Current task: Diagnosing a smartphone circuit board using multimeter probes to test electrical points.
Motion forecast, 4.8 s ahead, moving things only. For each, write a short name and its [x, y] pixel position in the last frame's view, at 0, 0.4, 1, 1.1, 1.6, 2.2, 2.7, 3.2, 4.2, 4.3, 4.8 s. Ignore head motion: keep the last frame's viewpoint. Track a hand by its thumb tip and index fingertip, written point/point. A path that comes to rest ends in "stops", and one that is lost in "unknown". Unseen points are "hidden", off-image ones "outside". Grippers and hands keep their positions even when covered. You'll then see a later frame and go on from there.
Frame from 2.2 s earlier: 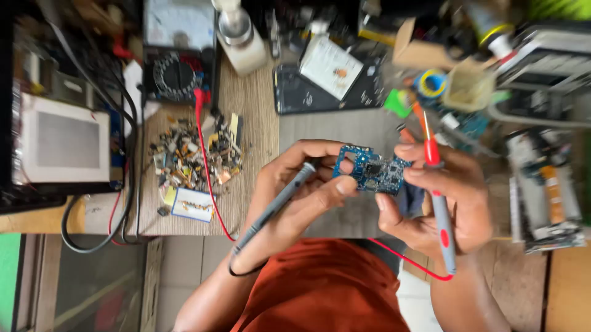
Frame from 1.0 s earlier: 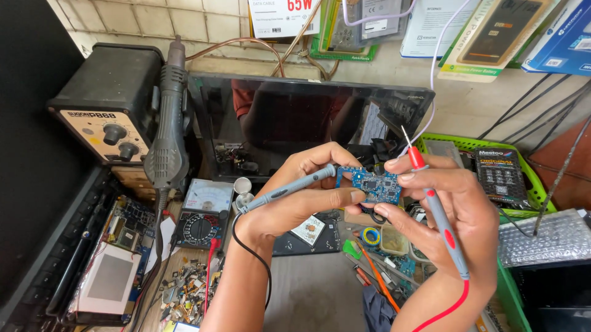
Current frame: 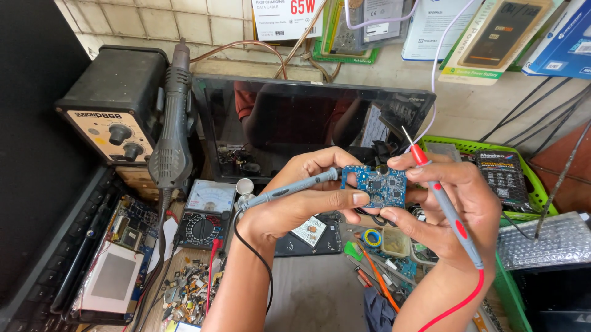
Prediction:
black and grey multimeter probe: [290, 189] [294, 184] [297, 188] [295, 191] [297, 189] [299, 187] [300, 186] [299, 193] stops
left hand: [365, 200]/[363, 183] [365, 197]/[363, 182] [368, 201]/[365, 184] [368, 205]/[366, 184] [368, 205]/[366, 184] [370, 201]/[369, 182] [371, 200]/[370, 184] [370, 211]/[368, 185] [373, 201]/[368, 183] stops
right hand: [390, 217]/[416, 177] [389, 213]/[421, 181] [395, 214]/[425, 181] [396, 213]/[426, 182] [396, 214]/[426, 181] [397, 215]/[425, 182] [396, 217]/[426, 182] [398, 217]/[426, 184] [407, 190]/[425, 174] [407, 191]/[426, 174] [396, 221]/[420, 183]

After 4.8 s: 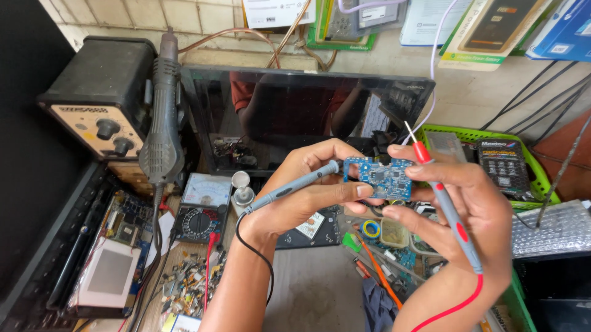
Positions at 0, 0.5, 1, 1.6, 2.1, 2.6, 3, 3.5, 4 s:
small blue circuit board: [381, 178] [379, 259] [306, 301] stops
red and grey multimeter probe: [448, 207] [431, 282] [340, 312] [362, 302] [357, 304] stops
black and grey multimeter probe: [294, 187] [219, 253] outside outside outside outside stops
left hand: [370, 191]/[366, 176] [272, 170]/[290, 158] [298, 314]/[300, 307] [303, 319]/[303, 311] [303, 316]/[304, 312] [302, 311]/[305, 307] stops
right hand: [392, 212]/[417, 173] [378, 283]/[393, 241] [323, 309]/[316, 284] [333, 301]/[324, 296] [328, 303]/[319, 305] stops

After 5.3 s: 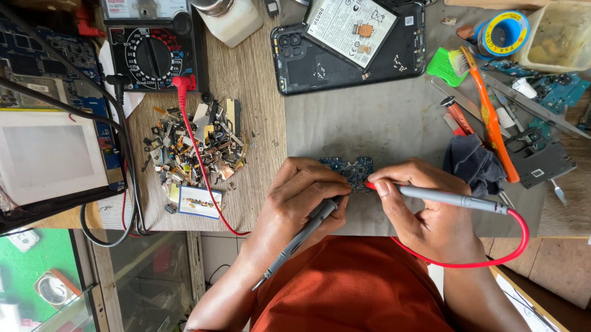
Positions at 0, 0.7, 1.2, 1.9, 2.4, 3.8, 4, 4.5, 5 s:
black and grey multimeter probe: [298, 240] [300, 241] [302, 240] [302, 240] [304, 243] [335, 249] [335, 247] [334, 248] [337, 243]

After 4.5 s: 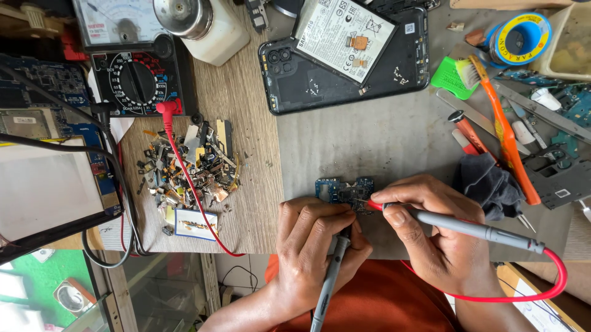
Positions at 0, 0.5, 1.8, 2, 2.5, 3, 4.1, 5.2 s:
red and grey multimeter probe: [452, 224] [454, 224] [433, 188] [432, 190] [432, 191] [434, 194] [451, 225] [400, 229]
black and grey multimeter probe: [330, 279] [334, 274] [338, 273] [338, 275] [339, 275] [338, 277] [272, 282] [268, 279]
left hand: [352, 220]/[350, 221] [350, 219]/[351, 222] [346, 216]/[352, 218] [347, 216]/[352, 218] [348, 216]/[353, 218] [353, 218]/[350, 222] [313, 230]/[308, 225] [317, 233]/[312, 226]
right hand: [394, 206]/[379, 199] [393, 205]/[378, 199] [372, 190]/[375, 199] [373, 192]/[374, 198] [372, 193]/[375, 199] [374, 197]/[375, 200] [403, 191]/[391, 178] [357, 218]/[358, 191]

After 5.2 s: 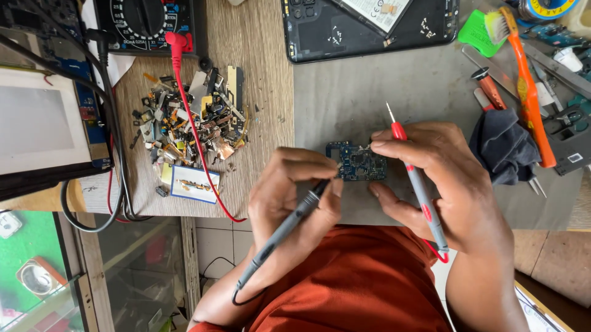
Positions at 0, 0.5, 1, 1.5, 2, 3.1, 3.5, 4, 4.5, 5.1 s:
red and grey multimeter probe: [418, 187] [484, 193] [477, 204] [477, 209] [470, 203] [467, 203] stops
black and grey multimeter probe: [282, 231] [294, 233] [295, 230] [274, 224] [296, 234] [304, 230] stops
left hand: [336, 185]/[332, 175] [348, 179]/[348, 174] [346, 181]/[350, 180] [330, 176]/[327, 169] [354, 187]/[359, 183] [360, 186]/[363, 177] stops
right hand: [371, 180]/[378, 146] [427, 171]/[407, 148] [413, 180]/[404, 176] [412, 179]/[404, 179] [411, 172]/[399, 174] [408, 175]/[397, 174] stops

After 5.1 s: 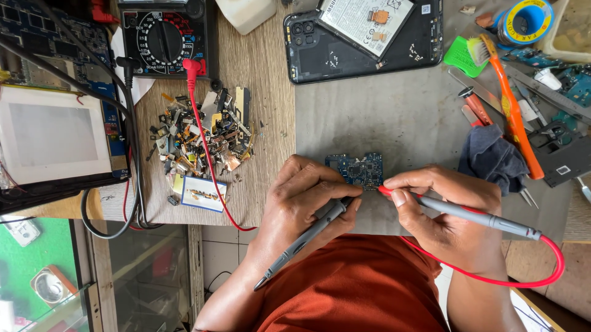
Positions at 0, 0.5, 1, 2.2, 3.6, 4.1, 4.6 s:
red and grey multimeter probe: [456, 211] [456, 211] [454, 210] [450, 205] [451, 207] [420, 201] [419, 199]
black and grey multimeter probe: [305, 239] [305, 239] [303, 239] [305, 235] [298, 225] [287, 226] [283, 220]
left hand: [361, 199]/[361, 191] [360, 199]/[361, 190] [358, 198]/[359, 191] [354, 199]/[357, 194] [335, 183]/[341, 175] [320, 190]/[334, 167] [325, 189]/[333, 178]
right hand: [401, 186]/[391, 185] [401, 186]/[391, 184] [401, 186]/[389, 185] [400, 190]/[390, 192] [413, 181]/[398, 158] [371, 204]/[370, 164] [366, 202]/[369, 164]

